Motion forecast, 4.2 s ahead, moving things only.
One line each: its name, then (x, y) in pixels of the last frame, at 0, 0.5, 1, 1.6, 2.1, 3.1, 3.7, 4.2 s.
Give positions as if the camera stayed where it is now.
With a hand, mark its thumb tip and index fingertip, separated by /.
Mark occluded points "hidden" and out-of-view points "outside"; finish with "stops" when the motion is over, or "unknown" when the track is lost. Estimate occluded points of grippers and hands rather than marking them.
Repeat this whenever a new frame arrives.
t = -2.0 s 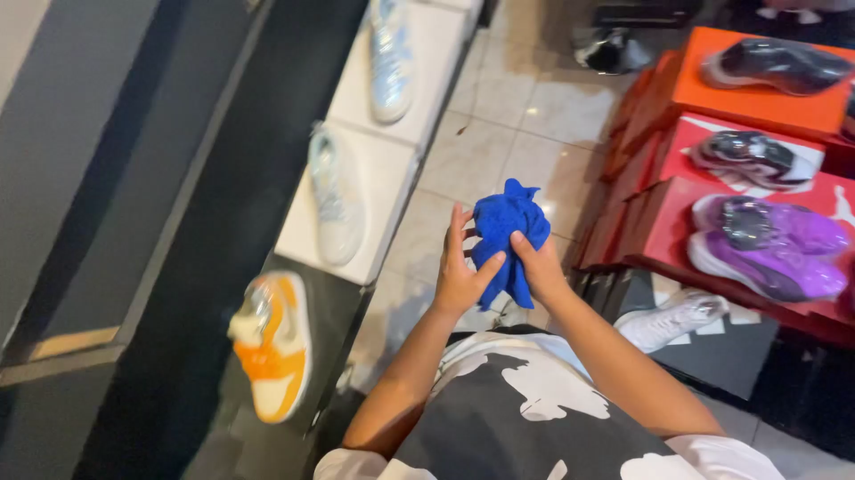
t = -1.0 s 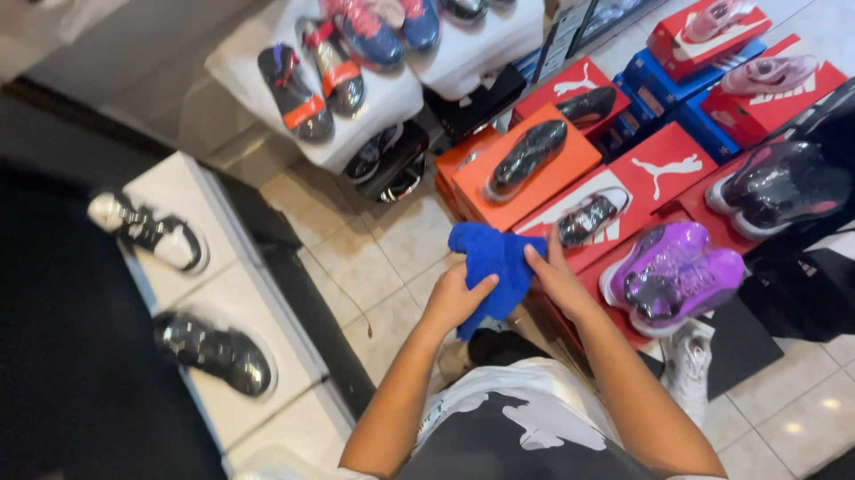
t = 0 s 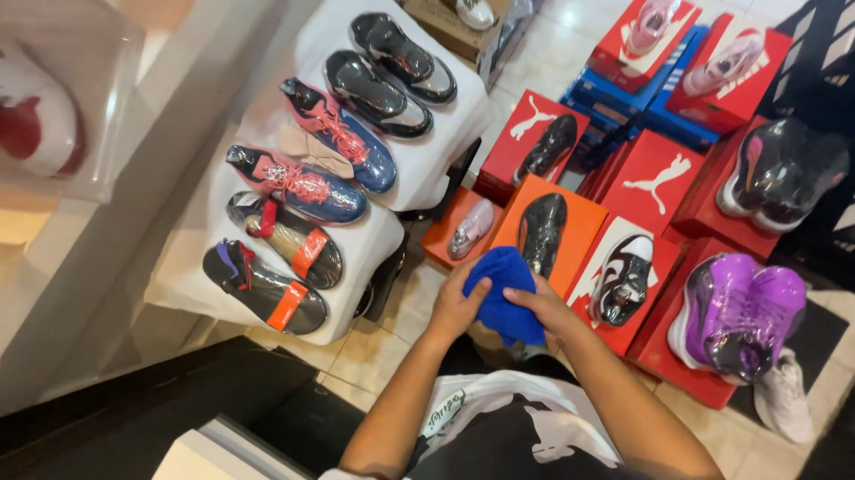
blue cleaning cloth: (506, 293) (502, 243) (513, 161) (509, 197) (495, 189) (674, 233) (677, 229) (657, 230)
pale pink plastic-wrapped sneaker: (470, 228) (470, 228) (470, 228) (486, 217) (466, 209) (641, 280) (667, 268) (667, 223)
left hand: (488, 278)/(487, 258) (463, 228)/(473, 225) (480, 242)/(463, 225) (490, 234)/(480, 227) (478, 229)/(455, 211) (648, 260)/(651, 249) (669, 260)/(666, 219) (634, 242)/(653, 213)
right hand: (497, 296)/(495, 270) (501, 239)/(509, 223) (509, 167)/(517, 147) (502, 193)/(510, 178) (492, 195)/(511, 183) (670, 255)/(733, 212) (647, 266)/(695, 216) (677, 262)/(682, 243)

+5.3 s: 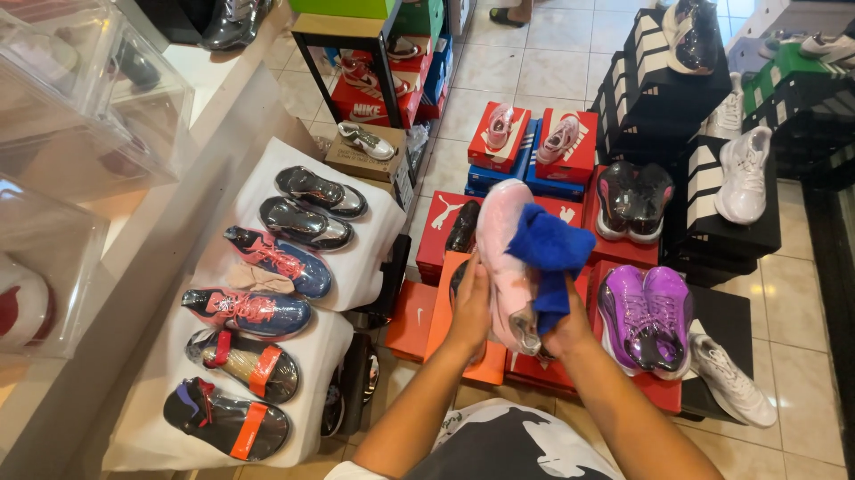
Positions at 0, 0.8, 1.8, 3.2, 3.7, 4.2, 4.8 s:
blue cleaning cloth: (550, 256) (556, 239) (471, 339) (550, 257) (592, 248) (608, 234) (585, 256)
pale pink plastic-wrapped sneaker: (509, 267) (525, 322) (480, 253) (521, 305) (533, 280) (551, 305) (534, 304)
left hand: (479, 267)/(490, 240) (507, 302)/(518, 275) (452, 244)/(489, 233) (518, 284)/(514, 258) (537, 301)/(512, 240) (541, 315)/(536, 264) (516, 286)/(534, 272)
right hand: (557, 269)/(539, 268) (546, 264)/(553, 245) (486, 379)/(486, 339) (557, 285)/(568, 263) (590, 271)/(571, 258) (613, 257)/(582, 247) (578, 268)/(604, 256)

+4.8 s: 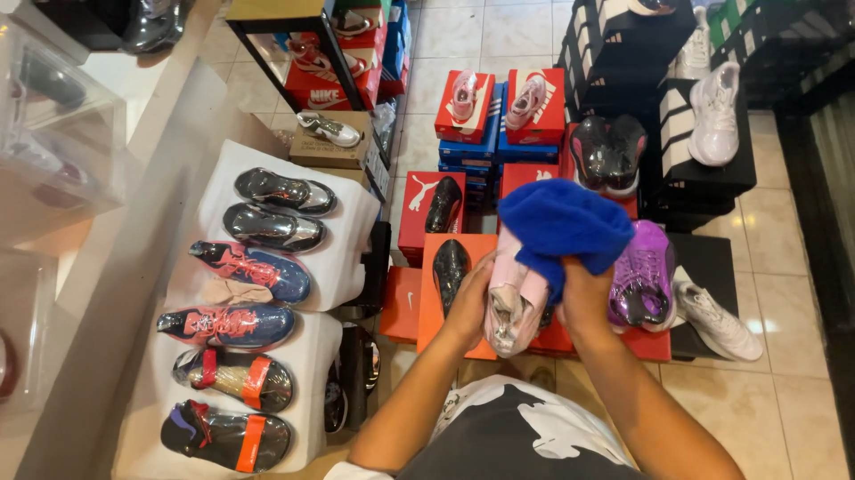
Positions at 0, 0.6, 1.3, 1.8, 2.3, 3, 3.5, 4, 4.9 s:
blue cleaning cloth: (564, 227) (573, 269) (576, 310) (517, 318) (510, 317) (499, 318) (498, 317) (513, 307) (422, 277)
pale pink plastic-wrapped sneaker: (516, 281) (538, 282) (536, 326) (502, 301) (497, 305) (495, 306) (495, 307) (488, 310) (523, 320)
left hand: (496, 266)/(514, 249) (541, 285)/(522, 250) (566, 333)/(528, 303) (503, 323)/(493, 308) (491, 328)/(485, 321) (482, 332)/(482, 323) (479, 323)/(480, 321) (482, 330)/(479, 317) (437, 368)/(440, 371)
right hand: (557, 240)/(583, 225) (569, 284)/(588, 263) (575, 316)/(589, 298) (515, 322)/(528, 302) (505, 323)/(516, 304) (490, 327)/(502, 306) (490, 327)/(498, 308) (506, 313)/(518, 298) (430, 283)/(406, 280)

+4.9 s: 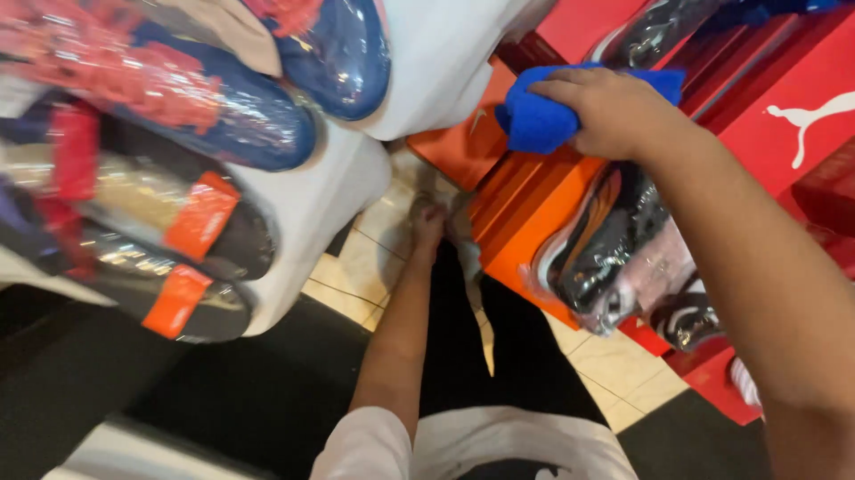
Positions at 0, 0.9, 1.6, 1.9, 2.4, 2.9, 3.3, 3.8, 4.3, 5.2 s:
blue cleaning cloth: (568, 107) (477, 133) (383, 214) (341, 259) (573, 264) (779, 313) (762, 266) outside (804, 256) (647, 292)
orange Nike shoebox: (465, 131) (436, 160) (365, 251) (353, 321) (499, 341) (744, 436) outside (684, 464) (628, 415) (716, 277)
left hand: (444, 209)/(445, 211) (431, 190)/(427, 187) (374, 271)/(356, 269) (351, 327)/(335, 319) (420, 335)/(354, 258) (610, 365)/(530, 214) (572, 462)/(521, 251) (550, 397)/(527, 199) (519, 370)/(500, 174) (536, 247)/(489, 98)
right hand: (574, 133)/(528, 87) (494, 141)/(470, 116) (396, 227)/(371, 197) (353, 277)/(336, 227) (549, 316)/(612, 219) (634, 340)/(798, 266) (765, 300)/(743, 247) outside (815, 305)/(849, 253) (562, 327)/(665, 269)

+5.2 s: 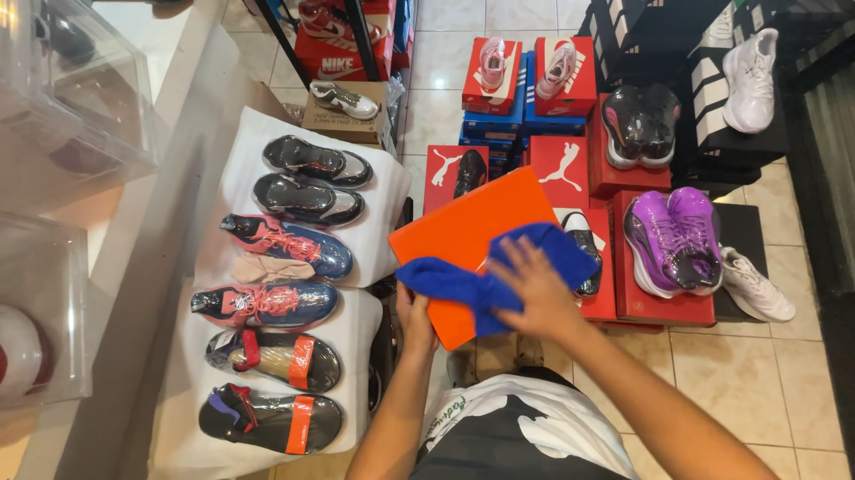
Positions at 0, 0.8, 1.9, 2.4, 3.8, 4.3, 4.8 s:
blue cleaning cloth: (497, 276) (469, 278) (608, 200) (589, 262) (713, 225) (716, 198) (629, 278)
orange Nike shoebox: (484, 253) (505, 262) (527, 252) (568, 203) (625, 191) (576, 202) (537, 204)
left hand: (435, 278)/(406, 259) (446, 273)/(418, 248) (466, 262)/(450, 243) (508, 242)/(505, 241) (503, 223)/(489, 215) (510, 205)/(473, 197) (493, 222)/(453, 223)
right hand: (496, 315)/(483, 263) (463, 326)/(449, 271) (628, 218)/(622, 189) (568, 314)/(610, 267) (731, 207)/(705, 156) (784, 207)/(753, 151) (586, 288)/(589, 245)

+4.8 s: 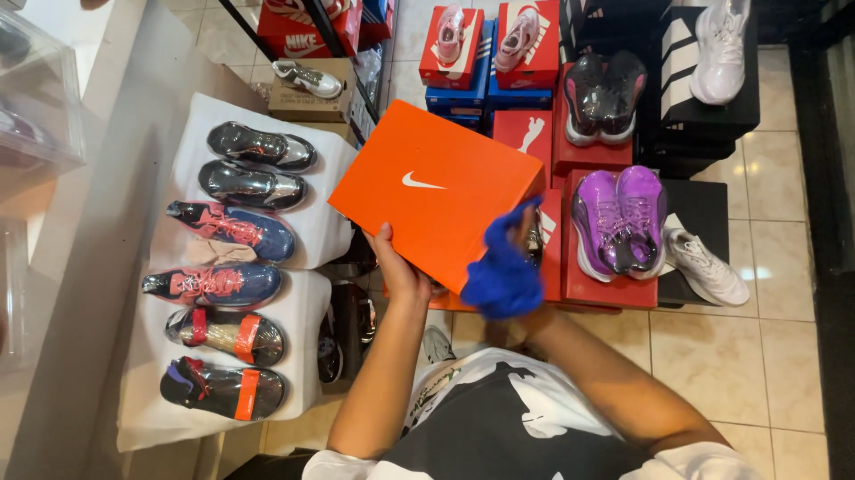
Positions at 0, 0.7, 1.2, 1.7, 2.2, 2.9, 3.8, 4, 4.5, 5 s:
blue cleaning cloth: (504, 271) (567, 234) (498, 293) (570, 285) (558, 307) (458, 306) (480, 278) (475, 272) (506, 274) (446, 259)
orange Nike shoebox: (436, 193) (453, 188) (504, 237) (521, 287) (512, 299) (406, 294) (442, 265) (439, 257) (454, 257) (444, 248)
left hand: (383, 213)/(356, 213) (407, 208)/(373, 204) (462, 251)/(426, 222) (487, 277)/(461, 240) (484, 285)/(463, 255) (376, 287)/(366, 267) (416, 250)/(398, 245) (414, 239)/(396, 236) (437, 245)/(420, 215) (445, 249)/(442, 238)
right hand: (466, 280)/(464, 238) (526, 243)/(508, 213) (473, 321)/(469, 257) (558, 301)/(575, 244) (534, 317)/(549, 264) (445, 300)/(472, 259) (459, 273)/(492, 240) (456, 268)/(488, 232) (484, 267)/(517, 233) (467, 273)/(451, 221)

